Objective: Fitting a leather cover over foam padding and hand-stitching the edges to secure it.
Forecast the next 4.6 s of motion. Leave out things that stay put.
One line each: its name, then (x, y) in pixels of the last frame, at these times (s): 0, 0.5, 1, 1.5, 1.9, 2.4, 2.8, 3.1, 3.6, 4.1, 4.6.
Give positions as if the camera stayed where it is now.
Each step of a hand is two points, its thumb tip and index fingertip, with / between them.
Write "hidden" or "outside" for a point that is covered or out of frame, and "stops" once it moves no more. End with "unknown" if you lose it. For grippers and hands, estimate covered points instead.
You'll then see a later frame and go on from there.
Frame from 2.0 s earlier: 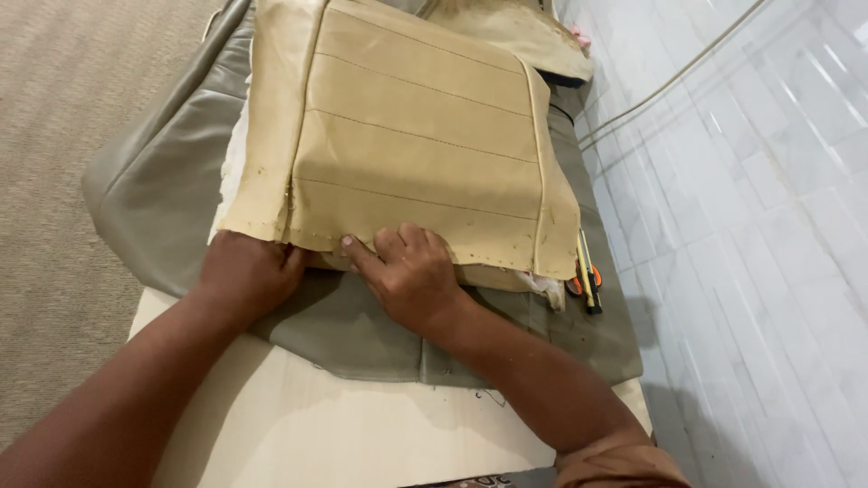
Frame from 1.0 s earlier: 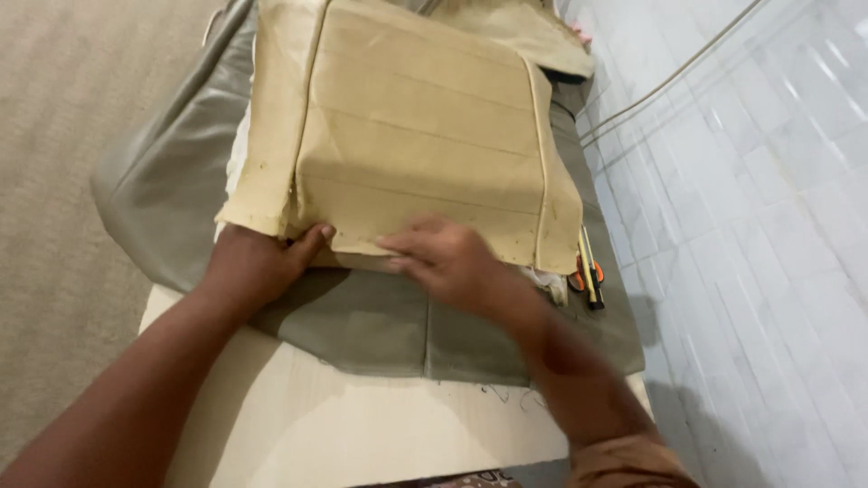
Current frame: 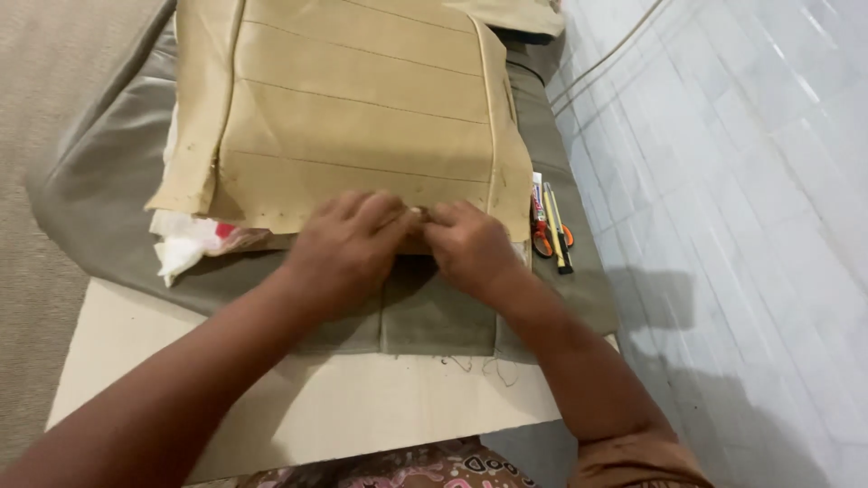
tan leather cushion cover: (350, 115) (346, 117) (347, 117) (343, 118) (345, 117) (345, 114) (334, 115) stops
left hand: (399, 230)/(409, 213) (409, 222)/(408, 218) (392, 197)/(391, 202) (370, 170)/(374, 174) (373, 172)/(376, 174) (451, 197)/(492, 175) (468, 192)/(458, 182) (492, 231)/(489, 208) (452, 246)/(474, 209) (444, 213)/(468, 184) (449, 216)/(436, 208)
right hand: (415, 230)/(416, 235) (480, 243)/(493, 230) (523, 244)/(530, 231) (521, 237)/(524, 215) (473, 244)/(475, 233) (466, 235)/(484, 223) (468, 239)/(481, 223) (478, 232)/(482, 213) (484, 274)/(505, 258) (465, 230)/(466, 218) (448, 228)/(462, 194)

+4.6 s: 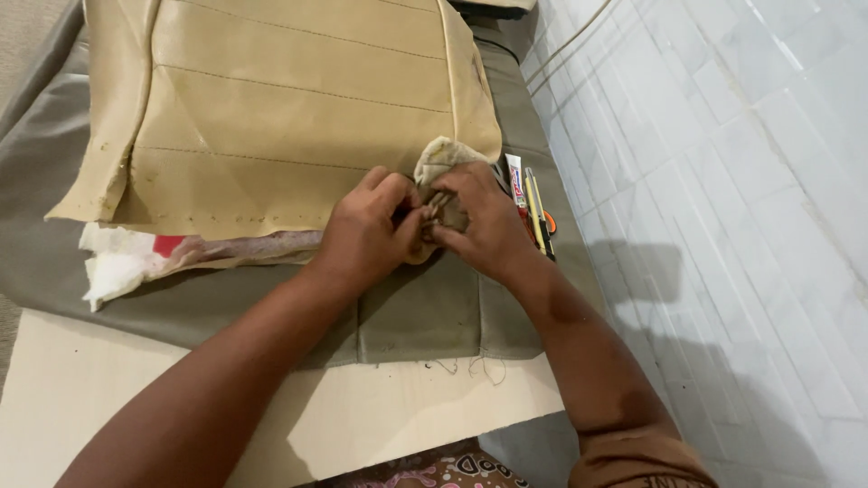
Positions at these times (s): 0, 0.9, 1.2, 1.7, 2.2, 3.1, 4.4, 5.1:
left hand: (424, 213)/(410, 205) (429, 215)/(410, 210) (419, 193)/(405, 195) (433, 222)/(422, 221) (441, 268)/(439, 233) (361, 237)/(360, 215) (357, 218)/(349, 228) (315, 230)/(301, 219)
right hand: (424, 225)/(437, 189) (461, 244)/(473, 228) (441, 230)/(442, 219) (447, 202)/(457, 206) (505, 172)/(517, 175) (433, 214)/(407, 216) (386, 234)/(400, 223) (399, 219)/(410, 224)

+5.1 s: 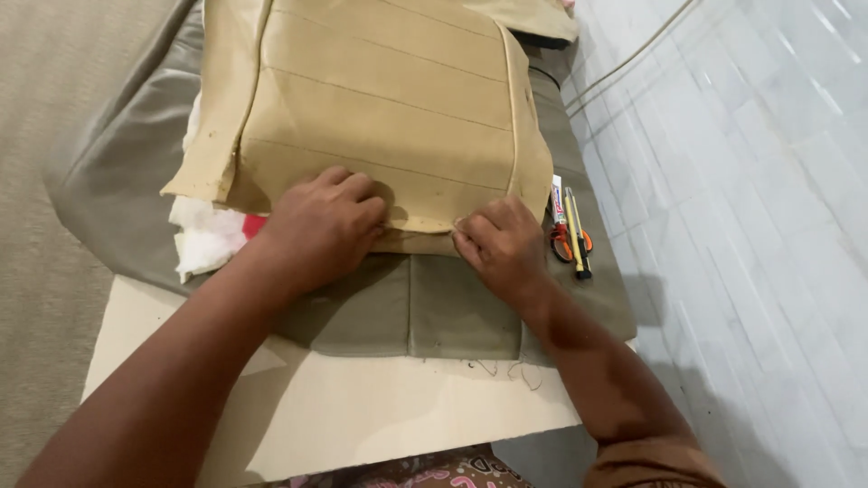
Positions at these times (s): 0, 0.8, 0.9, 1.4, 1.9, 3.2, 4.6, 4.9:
left hand: (380, 229)/(369, 218) (378, 218)/(360, 222) (381, 214)/(363, 219) (381, 233)/(380, 228) (378, 237)/(378, 234) (291, 220)/(272, 211) (224, 154)/(267, 140) (252, 169)/(256, 150)
right hand: (457, 225)/(467, 231) (456, 224)/(467, 230) (455, 224)/(467, 230) (450, 241)/(456, 238) (457, 240)/(477, 174) (333, 234)/(326, 213) (337, 221)/(350, 218) (302, 269)/(294, 243)

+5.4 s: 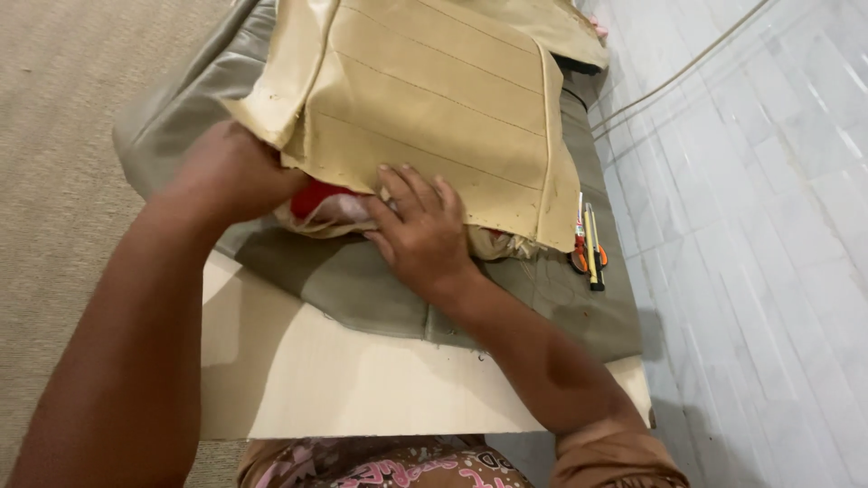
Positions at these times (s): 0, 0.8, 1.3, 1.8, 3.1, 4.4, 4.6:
tan leather cushion cover: (426, 106) (420, 118) (423, 105) (420, 129) (426, 128) stops
left hand: (315, 174)/(280, 143) (271, 183)/(278, 189) (357, 210)/(343, 222) (433, 324)/(436, 295) (389, 225)/(389, 225) (448, 258)/(458, 245) (465, 290)/(449, 252)
right hand: (365, 230)/(367, 199) (393, 251)/(401, 235) (443, 264)/(445, 227) (485, 311)/(493, 271) (474, 242)/(479, 225) (462, 312)/(463, 281) (482, 264)/(476, 260)

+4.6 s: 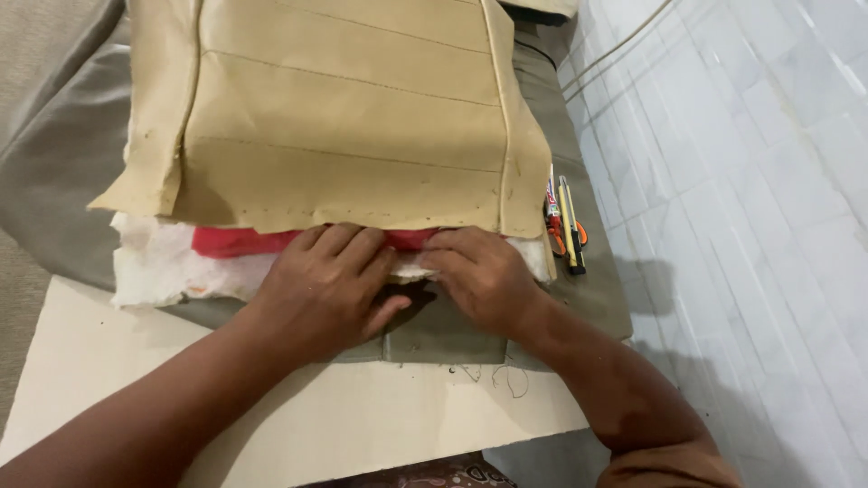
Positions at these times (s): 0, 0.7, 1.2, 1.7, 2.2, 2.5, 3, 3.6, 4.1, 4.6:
left hand: (413, 300)/(391, 258) (368, 210)/(362, 210) (373, 215)/(367, 223) (379, 224)/(383, 215) (406, 260)/(404, 232) (418, 269)/(419, 221) (421, 259)/(418, 221) (415, 256)/(418, 225) (424, 292)/(435, 262) (403, 266)/(415, 241)
right hand: (432, 266)/(426, 262) (443, 216)/(431, 220) (431, 212)/(433, 213) (430, 218)/(436, 224) (438, 222)/(444, 234) (458, 243)/(452, 241) (445, 253)/(437, 233) (451, 249)/(453, 240) (463, 224)/(471, 218) (562, 202)/(560, 206)

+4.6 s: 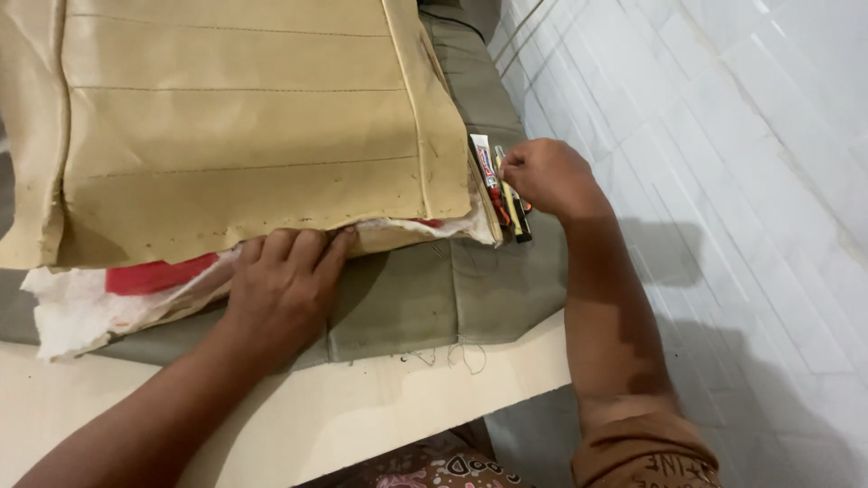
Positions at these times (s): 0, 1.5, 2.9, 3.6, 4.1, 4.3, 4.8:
tan leather cushion cover: (239, 119) (240, 118) (237, 117) (238, 115) (244, 107) (253, 108) (231, 109)
yellow utility knife: (513, 201) (519, 198) (521, 199) hidden hidden hidden (481, 162)
orange-handled scissors: (507, 211) (512, 208) (510, 213) (499, 222) (483, 233) stops
thin sewing needle: hidden hidden hidden hidden (465, 144) (457, 158) (437, 196)
left hand: (338, 266)/(346, 239) (362, 295)/(362, 287) (361, 295)/(359, 287) (377, 255)/(379, 226) (419, 223)/(414, 214) (409, 223)/(397, 213) (410, 205)/(414, 214)
right hand: (499, 173)/(501, 178) (506, 189)/(510, 176) (500, 175)/(516, 186) (460, 222)/(446, 176) (467, 159)/(464, 142) (457, 178)/(452, 165) (441, 208)/(442, 198)

